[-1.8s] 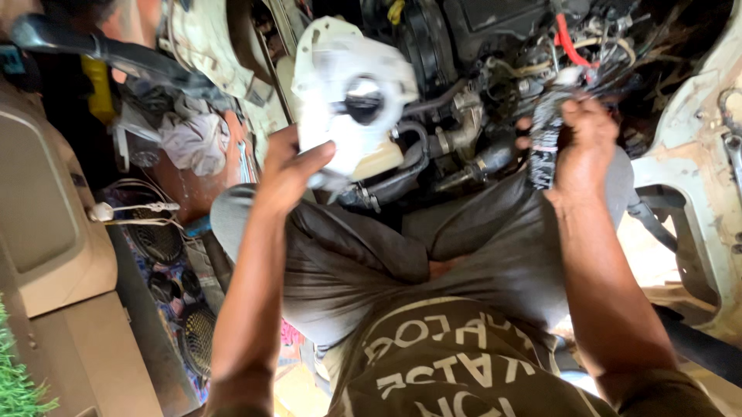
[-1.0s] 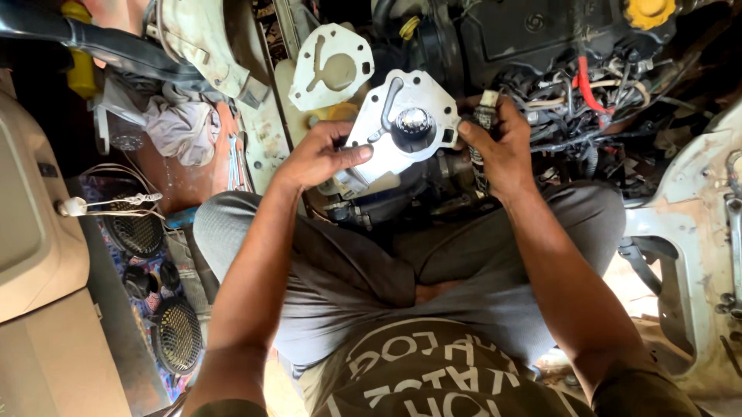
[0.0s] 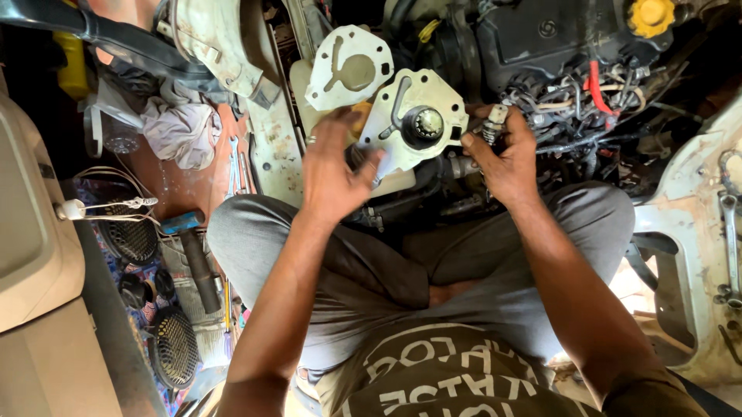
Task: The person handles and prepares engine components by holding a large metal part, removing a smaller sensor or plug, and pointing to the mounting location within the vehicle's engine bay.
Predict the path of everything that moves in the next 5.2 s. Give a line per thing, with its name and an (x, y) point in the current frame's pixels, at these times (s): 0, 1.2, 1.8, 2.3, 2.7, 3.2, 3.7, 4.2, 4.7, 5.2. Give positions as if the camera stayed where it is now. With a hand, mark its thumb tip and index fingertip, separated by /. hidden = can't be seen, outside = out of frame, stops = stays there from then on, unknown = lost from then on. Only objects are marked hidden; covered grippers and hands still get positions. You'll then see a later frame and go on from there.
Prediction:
silver metal pump housing: (412, 123) (424, 112) (406, 121) (405, 112) (407, 122) (411, 91) (428, 108) (422, 113) (419, 104) (426, 97)
black sealant tube: (490, 132) (489, 136) (489, 124) (485, 115) (502, 157) (522, 165) (504, 162) (498, 146) (492, 141) (503, 186)
small white tube cap: (497, 115) (496, 117) (495, 105) (492, 96) (513, 111) (537, 118) (518, 114) (505, 119) (497, 119) (518, 146)
left hand: (383, 150)/(359, 108) (408, 181)/(414, 165) (249, 129)/(274, 133) (179, 277)/(181, 283) (378, 171)/(346, 124) (394, 149)/(358, 100) (393, 167)/(384, 123) (382, 166)/(377, 115) (391, 153)/(368, 94) (396, 142)/(368, 84)
right hand: (466, 136)/(477, 117) (462, 138)/(476, 117) (461, 130)/(472, 111) (464, 123)/(476, 108) (501, 129)/(495, 114) (530, 131)/(516, 120) (493, 125)/(491, 111) (473, 138)/(478, 116) (466, 141)/(472, 108) (509, 153)/(499, 148)

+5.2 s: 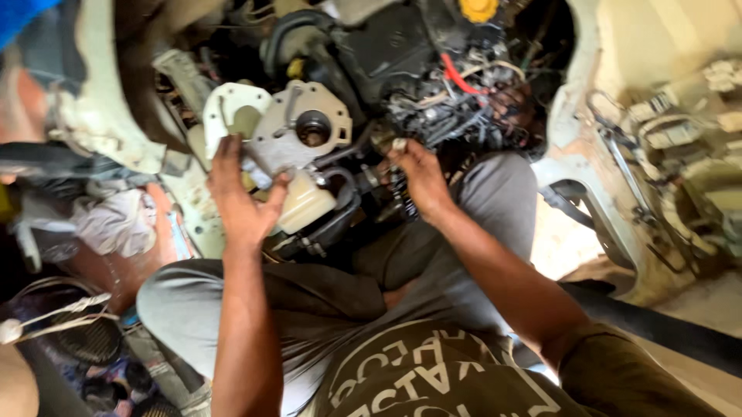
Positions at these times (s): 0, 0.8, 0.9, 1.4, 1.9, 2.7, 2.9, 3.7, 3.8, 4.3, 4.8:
black sealant tube: (400, 183) (390, 203) (390, 203) (389, 203) (387, 204) (369, 202) (369, 204) (369, 208) (369, 207) (358, 212) (346, 221)
small white tube cap: (399, 145) (393, 165) (393, 165) (392, 166) (388, 170) (379, 180) (378, 182) (375, 190) (375, 190) (368, 194) (354, 207)
left hand: (284, 176)/(236, 135) (275, 173)/(226, 136) (275, 175)/(226, 137) (330, 208)/(325, 190) (355, 213)/(341, 189) (375, 210)/(358, 182) (374, 213)/(358, 183) (376, 211)/(365, 200) (376, 211)/(365, 202) (370, 215)/(356, 204) (358, 223)/(353, 213)
right hand: (393, 153)/(385, 152) (380, 176)/(381, 164) (380, 175)/(381, 163) (379, 179)/(379, 164) (378, 184)/(377, 168) (375, 188)/(377, 179) (371, 188)/(379, 179) (374, 189)/(384, 185) (376, 189)/(384, 183) (412, 177)/(407, 153) (526, 60)/(526, 59)

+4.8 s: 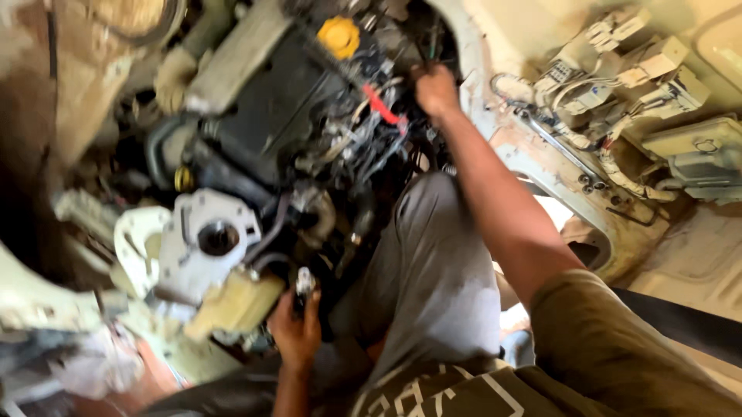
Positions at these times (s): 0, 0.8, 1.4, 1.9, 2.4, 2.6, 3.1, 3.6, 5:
black sealant tube: (301, 294) (296, 292) (288, 292) (285, 288) (286, 275) (288, 268) (287, 277) (289, 279) (287, 299)
small white tube cap: (305, 277) (303, 273) (294, 272) (290, 267) (292, 254) (295, 249) (293, 257) (295, 258) (291, 278)
left hand: (314, 291)/(306, 282) (311, 286)/(304, 276) (302, 284)/(294, 273) (299, 281)/(291, 272) (303, 269)/(293, 260) (305, 265)/(297, 254) (305, 272)/(299, 262) (303, 275)/(293, 265) (301, 295)/(292, 285)
right hand: (418, 69)/(420, 66) (423, 109)/(432, 88) (417, 136)/(428, 130) (421, 71)/(427, 62) (408, 39)/(416, 38) (394, 25)/(395, 22) (390, 19)/(390, 12) (386, 17)/outside (378, 33)/(381, 23)

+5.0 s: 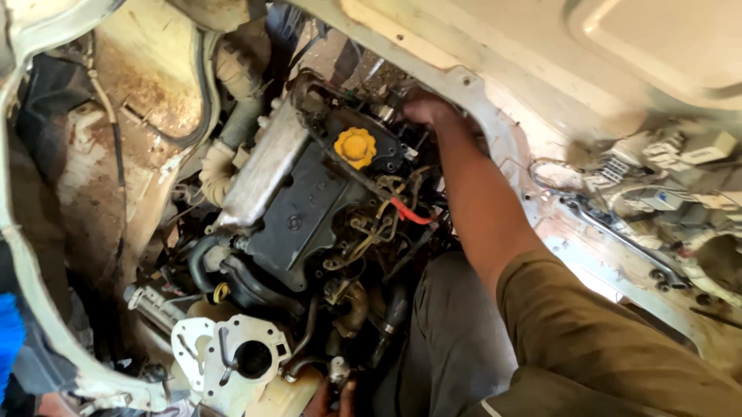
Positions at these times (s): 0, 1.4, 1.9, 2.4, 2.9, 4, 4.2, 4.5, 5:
black sealant tube: (336, 388) outside outside outside outside outside outside outside outside
small white tube cap: (339, 365) outside outside outside outside outside outside outside (301, 279)
left hand: (350, 383)/(339, 371) outside outside outside outside outside outside outside outside
right hand: (392, 115)/(394, 104) (364, 257)/(362, 234) outside outside outside outside outside outside (306, 281)/(298, 272)

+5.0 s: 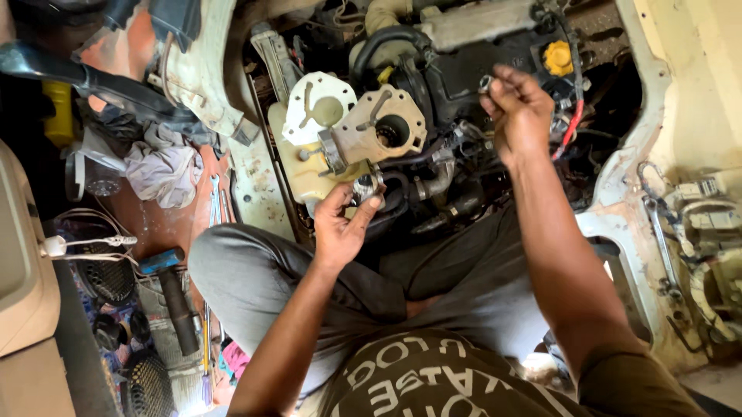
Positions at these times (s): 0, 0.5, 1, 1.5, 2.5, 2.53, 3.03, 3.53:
black sealant tube: (363, 191) (371, 193) (411, 220) (405, 227) (408, 218) (408, 218) (299, 172) (301, 159)
small white tube cap: (486, 83) (471, 62) stops
left hand: (378, 200)/(374, 187) (379, 206)/(382, 199) (418, 230)/(414, 223) (415, 233)/(406, 230) (407, 226)/(401, 218) (405, 226)/(400, 218) (319, 171)/(313, 167) (330, 155)/(308, 153)
right hand: (496, 86)/(498, 73) (473, 80)/(480, 63) (427, 229)/(426, 205) (427, 239)/(425, 215) (428, 260)/(424, 204) (427, 261)/(423, 205) (444, 214)/(444, 160) (425, 214)/(432, 150)

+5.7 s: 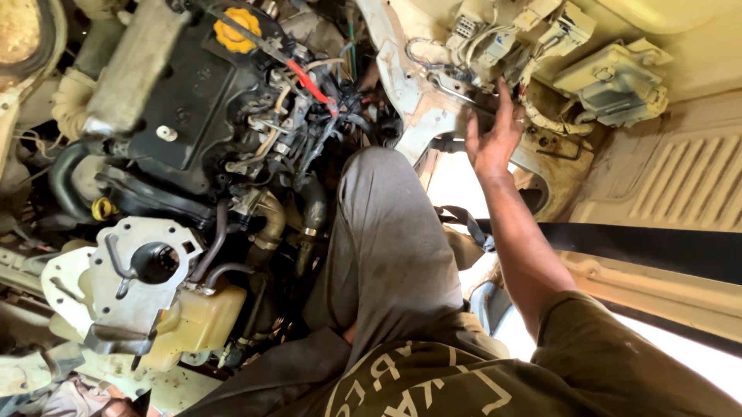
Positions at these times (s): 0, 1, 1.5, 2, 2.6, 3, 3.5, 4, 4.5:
black sealant tube: hidden outside outside outside outside outside outside (85, 374) (97, 375)
steel combination wrench: (466, 97) (457, 97) (446, 167) (435, 167) hidden hidden hidden hidden hidden
right hand: (476, 108)/(505, 77) (469, 100)/(520, 83) (456, 168)/(481, 151) (434, 170)/(448, 167) (427, 150)/(435, 147) (428, 157)/(437, 151) (458, 156)/(460, 150) (272, 291)/(236, 249) (251, 300)/(194, 241)

